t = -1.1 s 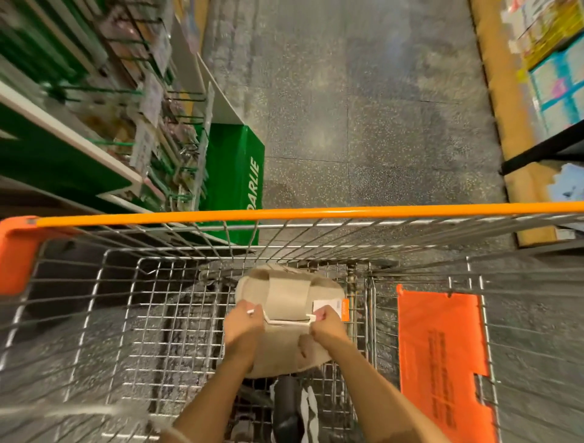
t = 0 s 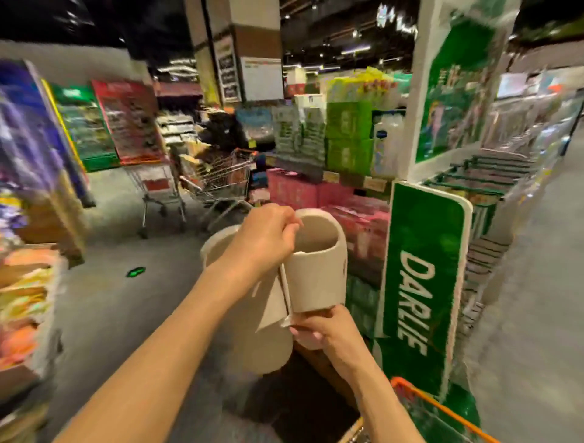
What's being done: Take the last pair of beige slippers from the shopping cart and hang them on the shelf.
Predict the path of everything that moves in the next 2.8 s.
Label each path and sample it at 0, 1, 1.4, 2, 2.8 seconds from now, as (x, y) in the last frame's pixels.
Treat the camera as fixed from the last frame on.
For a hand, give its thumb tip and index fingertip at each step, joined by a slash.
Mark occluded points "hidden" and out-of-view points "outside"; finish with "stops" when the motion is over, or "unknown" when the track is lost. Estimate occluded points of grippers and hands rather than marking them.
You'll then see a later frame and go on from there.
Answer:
pair of beige slippers on a white hanger: (281, 285) outside outside hidden hidden
left hand: (295, 220)/(302, 220) outside outside unknown
right hand: (291, 323)/(292, 315) outside outside unknown

